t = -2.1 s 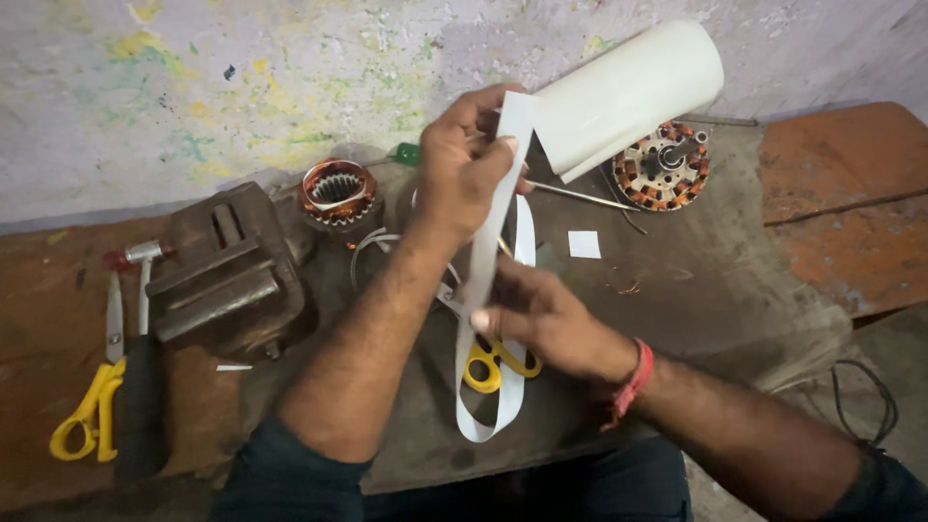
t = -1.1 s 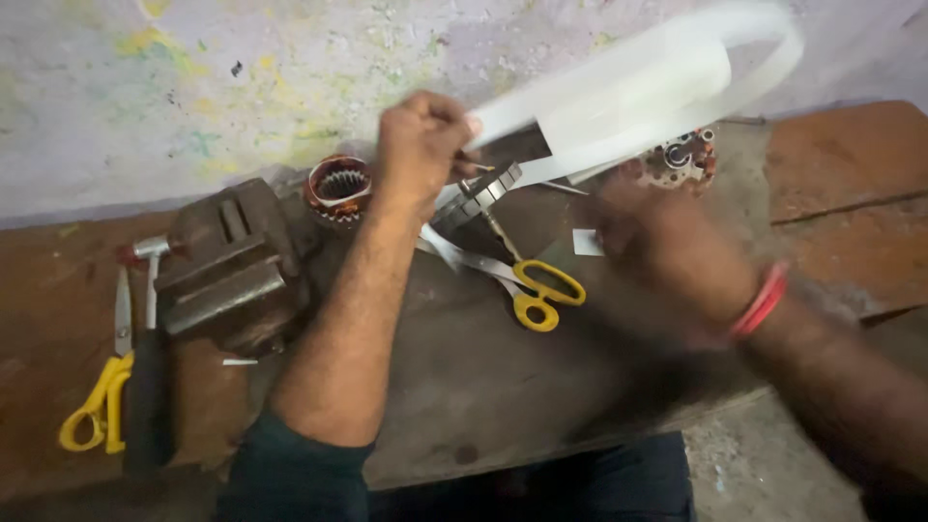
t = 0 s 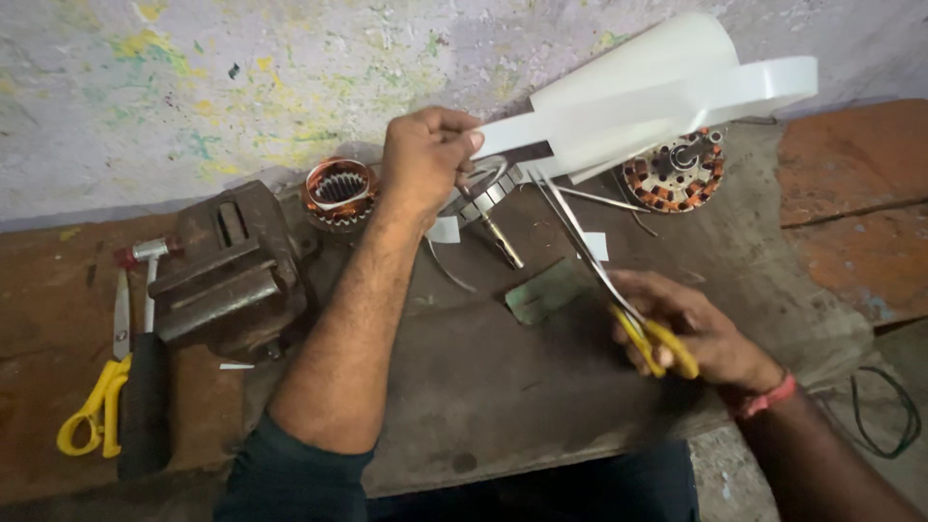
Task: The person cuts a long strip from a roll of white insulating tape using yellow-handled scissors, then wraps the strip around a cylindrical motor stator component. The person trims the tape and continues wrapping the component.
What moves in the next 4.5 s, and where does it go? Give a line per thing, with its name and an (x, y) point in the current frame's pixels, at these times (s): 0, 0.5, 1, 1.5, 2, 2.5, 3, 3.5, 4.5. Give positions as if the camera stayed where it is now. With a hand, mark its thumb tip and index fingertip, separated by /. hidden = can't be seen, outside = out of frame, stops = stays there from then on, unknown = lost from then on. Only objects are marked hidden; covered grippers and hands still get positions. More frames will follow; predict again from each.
long white insulating strip: (725, 90) (759, 62) (773, 76) (762, 82) (758, 81) (756, 82) (763, 82) (766, 82) (754, 173)
yellow-handled scissors: (616, 297) (545, 218) (550, 221) (549, 223) (544, 223) (546, 226) (548, 225) (552, 228) (557, 230)
left hand: (478, 138)/(476, 130) (490, 137)/(486, 134) (495, 139)/(496, 144) stops
right hand: (647, 354)/(612, 274) (570, 279)/(540, 209) (575, 283)/(546, 212) (572, 285)/(543, 215) (571, 283)/(540, 215) (575, 288)/(542, 219) (575, 289)/(543, 220) (575, 288)/(544, 223) (573, 276)/(555, 232)

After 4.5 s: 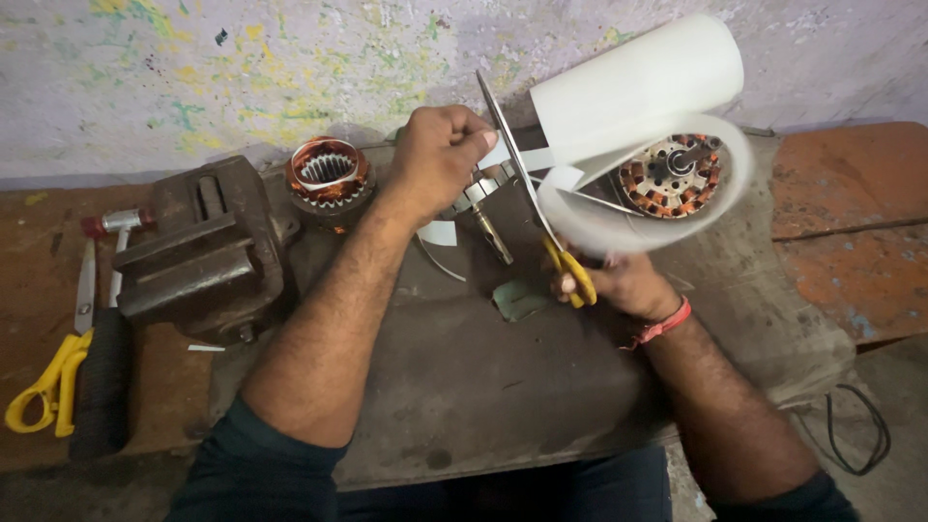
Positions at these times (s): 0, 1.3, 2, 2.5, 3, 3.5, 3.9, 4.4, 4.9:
yellow-handled scissors: (545, 228) (563, 256) stops
bare steel stator with shaft: (481, 187) (481, 187) (481, 187) (486, 179) (462, 158) (469, 168) (478, 164) stops
small white insulation piece: (494, 151) (500, 154) (489, 145) (530, 137) (487, 176) (480, 181) (482, 175) (490, 173) (491, 174)
left hand: (491, 134)/(494, 139) (493, 146)/(492, 132) (482, 135)/(475, 123) (485, 173)/(471, 155) (484, 156)/(438, 155) (475, 223)/(447, 158) (473, 217)/(456, 161) (479, 216)/(458, 168) (478, 215)/(457, 171)
right hand: (559, 277)/(544, 231) (571, 351)/(547, 340) (490, 161)/(499, 128) (525, 152)/(541, 131) (491, 191)/(506, 177) (479, 199)/(490, 183) (483, 196)/(491, 185) (486, 196)/(498, 182) (486, 201)/(502, 181)

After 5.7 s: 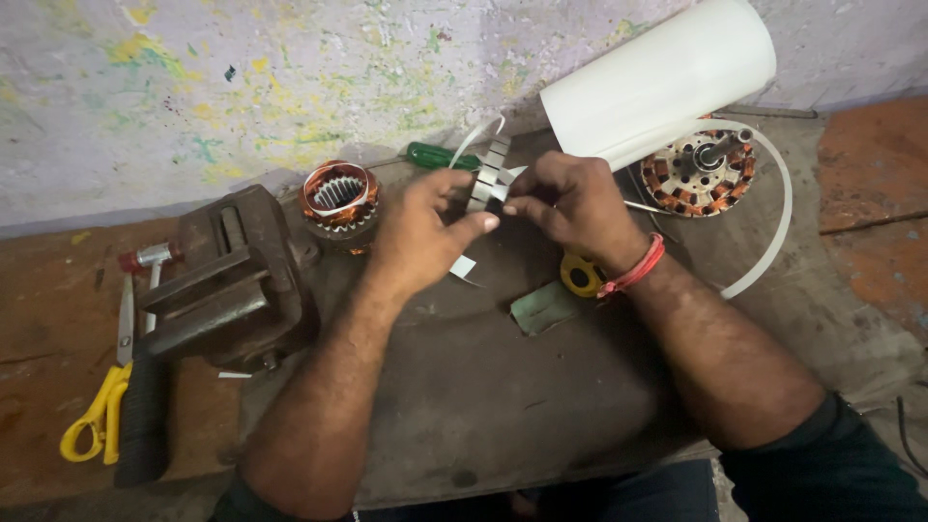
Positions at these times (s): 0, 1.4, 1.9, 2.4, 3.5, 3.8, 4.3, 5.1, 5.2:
yellow-handled scissors: (580, 270) (580, 270) (580, 270) (580, 270) (580, 270) (580, 270) (580, 270) (551, 199) (536, 210)
bare steel stator with shaft: (489, 177) (511, 188) (508, 186) (510, 189) (470, 203) (453, 175) (439, 178) stops
small white insulation piece: (497, 184) hidden hidden hidden hidden (527, 217) (529, 216) (528, 262) (527, 263)
left hand: (492, 222)/(471, 178) (513, 240)/(486, 191) (513, 236)/(489, 191) (516, 231)/(496, 199) (469, 204)/(457, 187) (439, 189)/(425, 167) (512, 219)/(512, 203) (521, 256)/(517, 250) (520, 256)/(517, 251)
right hand: (509, 210)/(521, 194) (528, 211)/(532, 206) (526, 210)/(528, 207) (536, 211)/(530, 208) (551, 200)/(552, 199) (531, 222)/(516, 199) (531, 224)/(528, 222) (555, 227)/(559, 213) (543, 238)/(544, 223)

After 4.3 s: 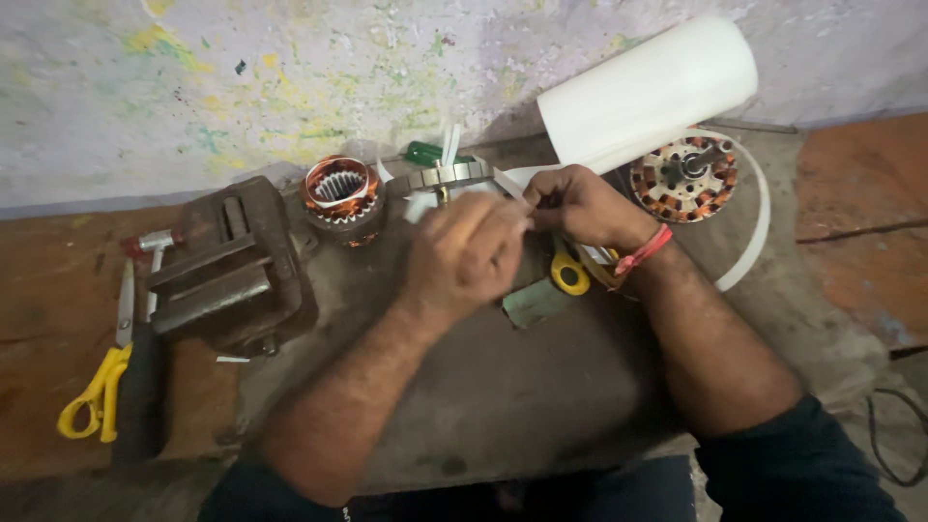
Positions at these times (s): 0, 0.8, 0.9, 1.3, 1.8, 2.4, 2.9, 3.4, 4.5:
yellow-handled scissors: (570, 258) (548, 200) (534, 210) (576, 222) stops
small white insulation piece: (528, 215) (524, 260) (524, 261) (522, 264) (523, 264) (525, 267) (524, 268) (524, 269) (530, 274)
left hand: (512, 215)/(513, 200) (518, 254)/(514, 249) (516, 255)/(513, 249) (511, 254)/(512, 242) (514, 256)/(515, 247) (516, 258)/(516, 255) (514, 260)/(512, 261) (513, 263)/(514, 262) (135, 255)/(132, 257)
right hand: (529, 224)/(525, 221) (550, 227)/(555, 214) (540, 237)/(540, 223) (531, 261)/(523, 248) (536, 256)/(533, 246) (536, 262)/(538, 255) (538, 263)/(540, 261) (546, 272)/(546, 269) (553, 267)/(540, 249)

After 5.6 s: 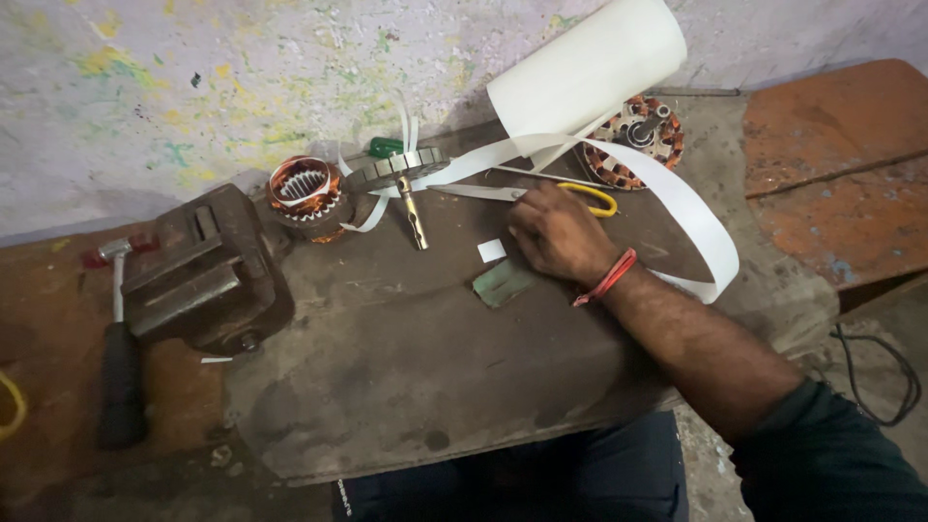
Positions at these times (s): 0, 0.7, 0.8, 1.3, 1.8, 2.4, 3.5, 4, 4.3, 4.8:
yellow-handled scissors: (9, 403) (407, 330) (410, 331) (530, 319) (633, 275) (601, 282) stops
small white insulation piece: (492, 251) (492, 251) (492, 251) (494, 249) (497, 246) (494, 239) (497, 283) (482, 291) stops
flat green rectangular piece: (503, 283) (511, 288) (528, 243) (553, 218) (578, 192) stops
left hand: (85, 311)/(82, 313) (419, 289)/(431, 258) (422, 293)/(434, 263) (523, 288)/(513, 263) (477, 248)/(476, 235) (480, 241)/(474, 235) (485, 259)/(484, 260) (486, 304)/(468, 290) (487, 306)/(474, 296) (495, 317)/(480, 306)
right hand: (515, 230)/(515, 221) (535, 299)/(528, 267) (548, 267)/(550, 230) (530, 206)/(525, 210) (531, 233)/(522, 225) (512, 242)/(510, 228) (518, 238)/(534, 233) (509, 282)/(517, 273) (499, 282)/(517, 274) (498, 282)/(507, 266)

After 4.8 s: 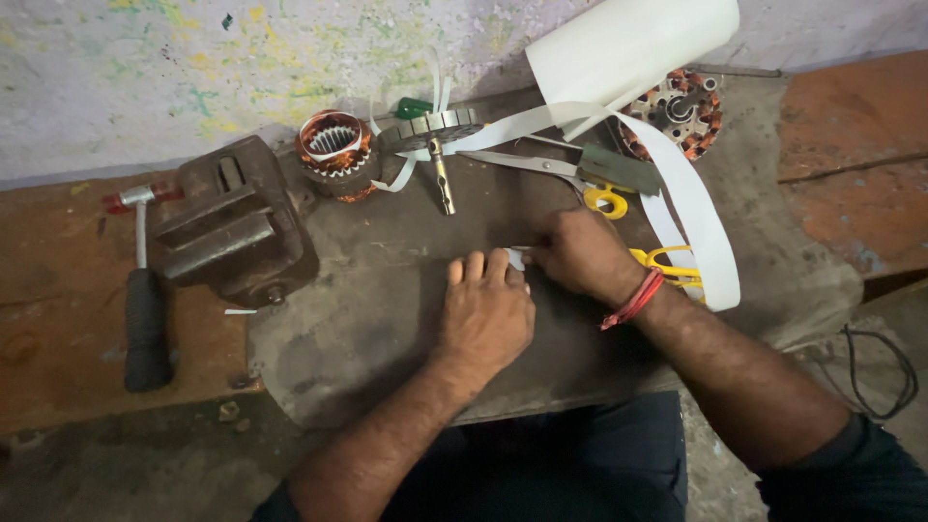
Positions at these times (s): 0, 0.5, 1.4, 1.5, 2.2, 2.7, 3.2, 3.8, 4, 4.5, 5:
long white insulating strip: (674, 171) (674, 171) (674, 171) (674, 171) (674, 171) (674, 171) (674, 171) (674, 171) (674, 171) (708, 151) (704, 147)
small white insulation piece: (515, 260) (520, 260) (519, 259) (518, 260) (510, 203) (508, 204) (507, 200) (509, 199) (505, 201) (450, 88) (443, 106)
left hand: (528, 292)/(512, 280) (530, 295)/(513, 276) (529, 294)/(513, 277) (530, 294)/(512, 278) (496, 223)/(498, 178) (486, 223)/(516, 156) (482, 225)/(504, 162) (503, 206)/(506, 174) (505, 200)/(513, 176) (434, 109)/(441, 96) (436, 100)/(434, 87)
right hand: (530, 257)/(539, 242) (534, 256)/(529, 250) (528, 252)/(529, 241) (528, 253)/(531, 240) (547, 226)/(530, 201) (533, 223)/(509, 198) (539, 228)/(519, 213) (539, 228)/(535, 216) (540, 218)/(548, 212) (515, 128)/(519, 117) (507, 165)/(515, 159)

